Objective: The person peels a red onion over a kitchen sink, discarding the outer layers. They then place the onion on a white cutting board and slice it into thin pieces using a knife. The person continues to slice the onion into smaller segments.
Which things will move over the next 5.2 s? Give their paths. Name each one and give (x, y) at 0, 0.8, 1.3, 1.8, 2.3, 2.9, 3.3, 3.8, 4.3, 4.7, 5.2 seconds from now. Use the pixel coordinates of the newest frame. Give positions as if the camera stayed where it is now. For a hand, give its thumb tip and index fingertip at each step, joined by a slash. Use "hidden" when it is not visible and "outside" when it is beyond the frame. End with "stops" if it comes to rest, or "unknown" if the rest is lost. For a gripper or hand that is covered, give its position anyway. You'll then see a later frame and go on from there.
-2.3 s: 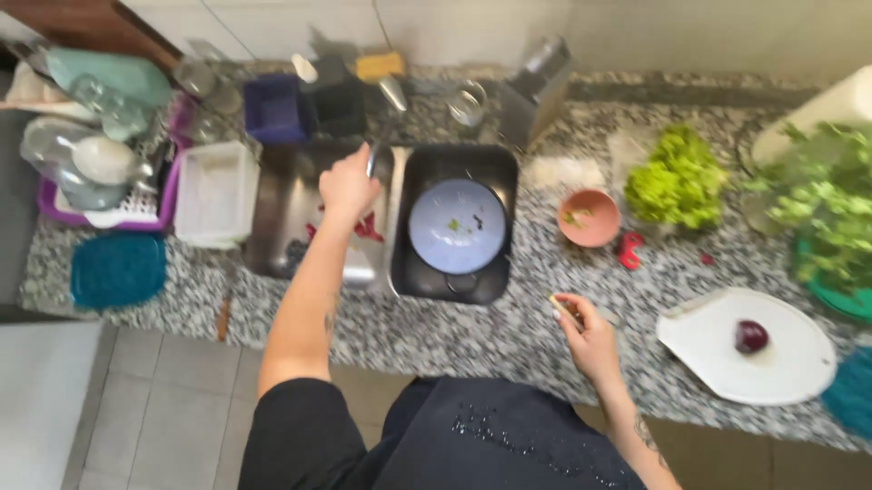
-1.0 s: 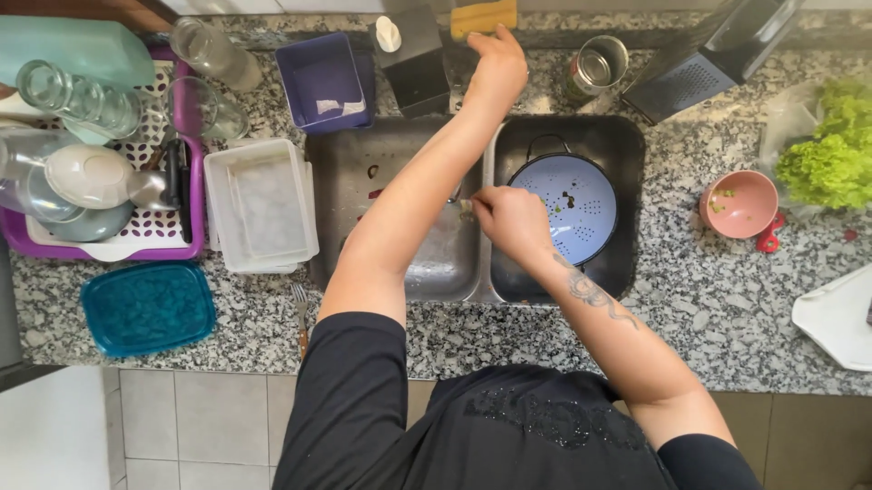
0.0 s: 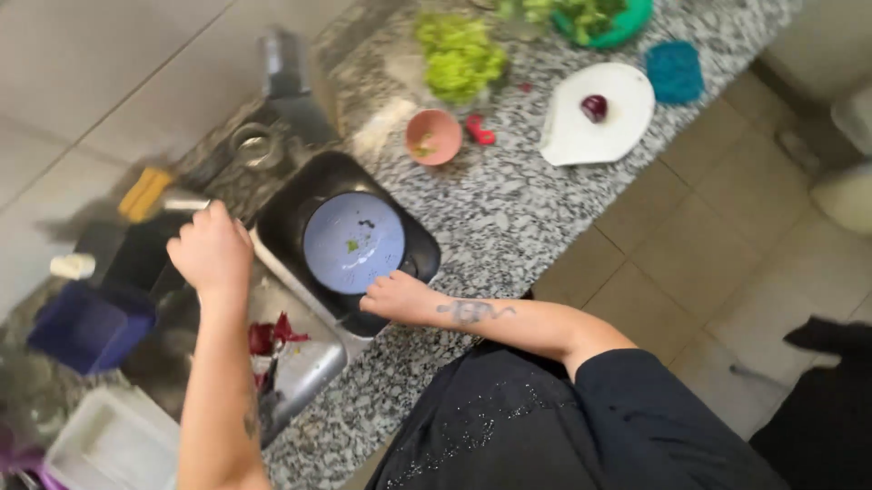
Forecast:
kitchen knife: hidden (654, 93) (649, 92) (627, 95) (629, 115) (644, 106) (647, 92) (634, 99) (625, 97) (640, 108) (641, 99)
red onion: (594, 108) (628, 91) (616, 97) (612, 101) (613, 99) (621, 95) (619, 99) (616, 99) (617, 99) (629, 88) (619, 99)
chrome faucet: (199, 201) (352, 159) stops
left hand: (238, 231)/(222, 223) (630, 109)/(624, 82) (616, 113)/(615, 90) (613, 117)/(609, 95) (614, 116)/(607, 97) (618, 117)/(629, 92) (617, 119)/(612, 93) (617, 116)/(608, 94) (616, 116)/(607, 95) (624, 112)/(635, 88) (616, 118)/(609, 96)
right hand: (371, 301)/(370, 304) (673, 120)/(662, 104) (669, 121)/(660, 102) (644, 115)/(635, 106) (647, 138)/(641, 126) (662, 121)/(654, 114) (670, 118)/(659, 101) (656, 123)/(648, 112) (643, 123)/(635, 109) (656, 123)/(649, 115) (660, 122)/(653, 111)

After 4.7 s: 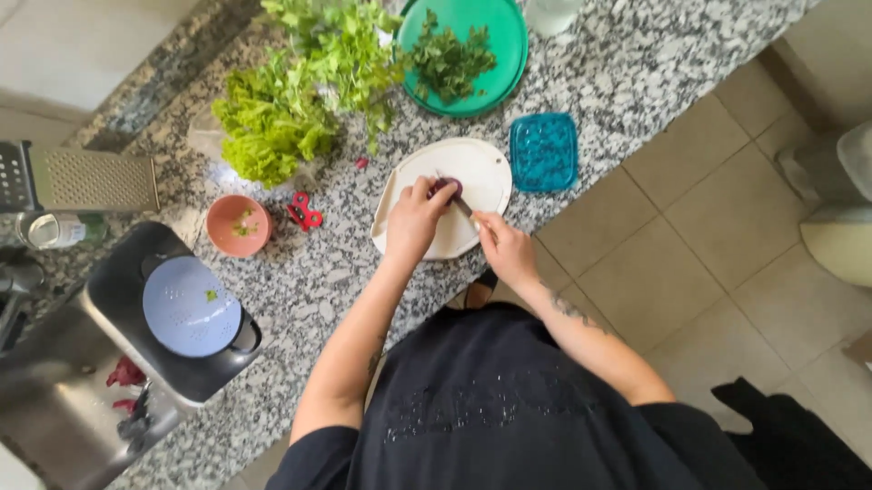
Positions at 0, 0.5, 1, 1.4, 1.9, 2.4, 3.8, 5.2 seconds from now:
kitchen knife: (465, 208) (457, 204) (455, 201) (447, 191) (464, 213) (455, 204) (460, 212) (451, 204)
right hand: (479, 228)/(475, 216) (476, 234)/(469, 220) (472, 230)/(467, 219) (462, 221)/(457, 210) (472, 231)/(470, 219) (473, 233)/(469, 223) (474, 236)/(470, 224) (471, 230)/(463, 219)

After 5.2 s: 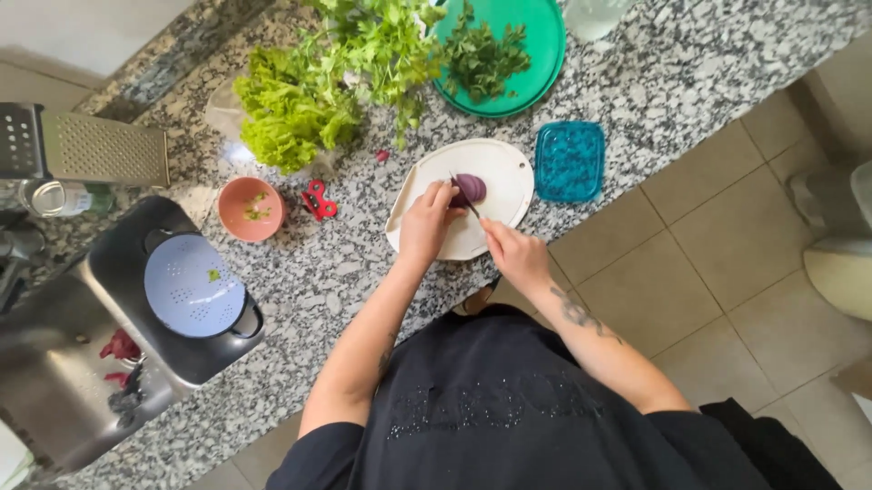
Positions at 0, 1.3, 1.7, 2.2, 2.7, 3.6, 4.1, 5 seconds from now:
kitchen knife: (471, 207) (460, 187) (466, 208) (460, 209) (459, 195) (472, 191) (479, 172) (451, 209)
red onion: (465, 191) (464, 191) (462, 191) (448, 183) (428, 188) stops
white cutting board: (462, 199) (462, 199) (462, 199) (462, 199) (462, 199) (462, 199) (436, 194) (424, 204)
bunch of leafy parsley in a jar: (373, 49) (373, 49) (373, 49) (373, 49) (374, 40) outside outside outside
left hand: (467, 212)/(456, 191) (465, 212)/(452, 191) (463, 213)/(450, 190) (451, 206)/(435, 183) (395, 117)/(354, 85) outside (376, 195)/(370, 173) (424, 214)/(429, 192)
right hand: (489, 234)/(482, 223) (476, 221)/(472, 210) (481, 233)/(477, 222) (478, 232)/(467, 217) (477, 220)/(472, 204) (492, 219)/(488, 201) (501, 197)/(496, 180) (469, 219)/(463, 208)

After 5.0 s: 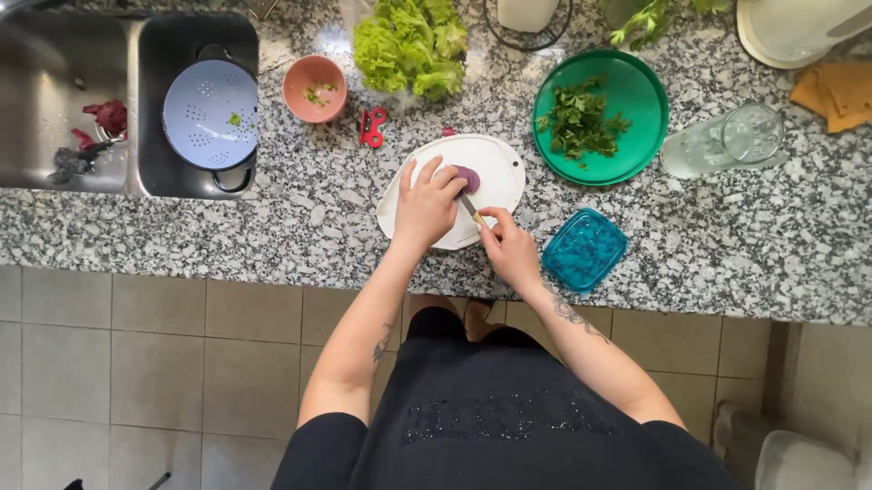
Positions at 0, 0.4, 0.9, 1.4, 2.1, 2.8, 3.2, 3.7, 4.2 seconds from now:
kitchen knife: (471, 210) (469, 198) (465, 198) (456, 182) (463, 207) (467, 209) (468, 208) (461, 196) (461, 193)
left hand: (447, 199)/(464, 185) (452, 199)/(446, 170) (454, 197)/(449, 178) (454, 198)/(446, 178) (452, 195)/(445, 177) (453, 199)/(454, 179) (452, 200)/(457, 182) (451, 200)/(445, 177) (453, 198)/(444, 180)
right hand: (479, 228)/(481, 216) (487, 236)/(478, 214) (481, 234)/(473, 215) (469, 217)/(465, 206) (476, 238)/(469, 223) stops

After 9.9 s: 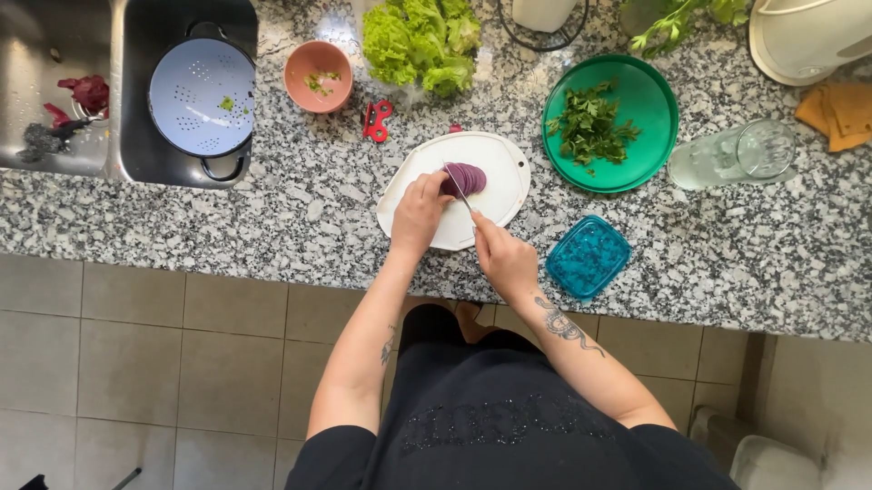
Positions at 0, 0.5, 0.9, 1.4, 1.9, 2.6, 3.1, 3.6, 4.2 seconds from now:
kitchen knife: (462, 196) (454, 184) (461, 199) (462, 208) (463, 198) (460, 197) (458, 203) (465, 214) (467, 204)

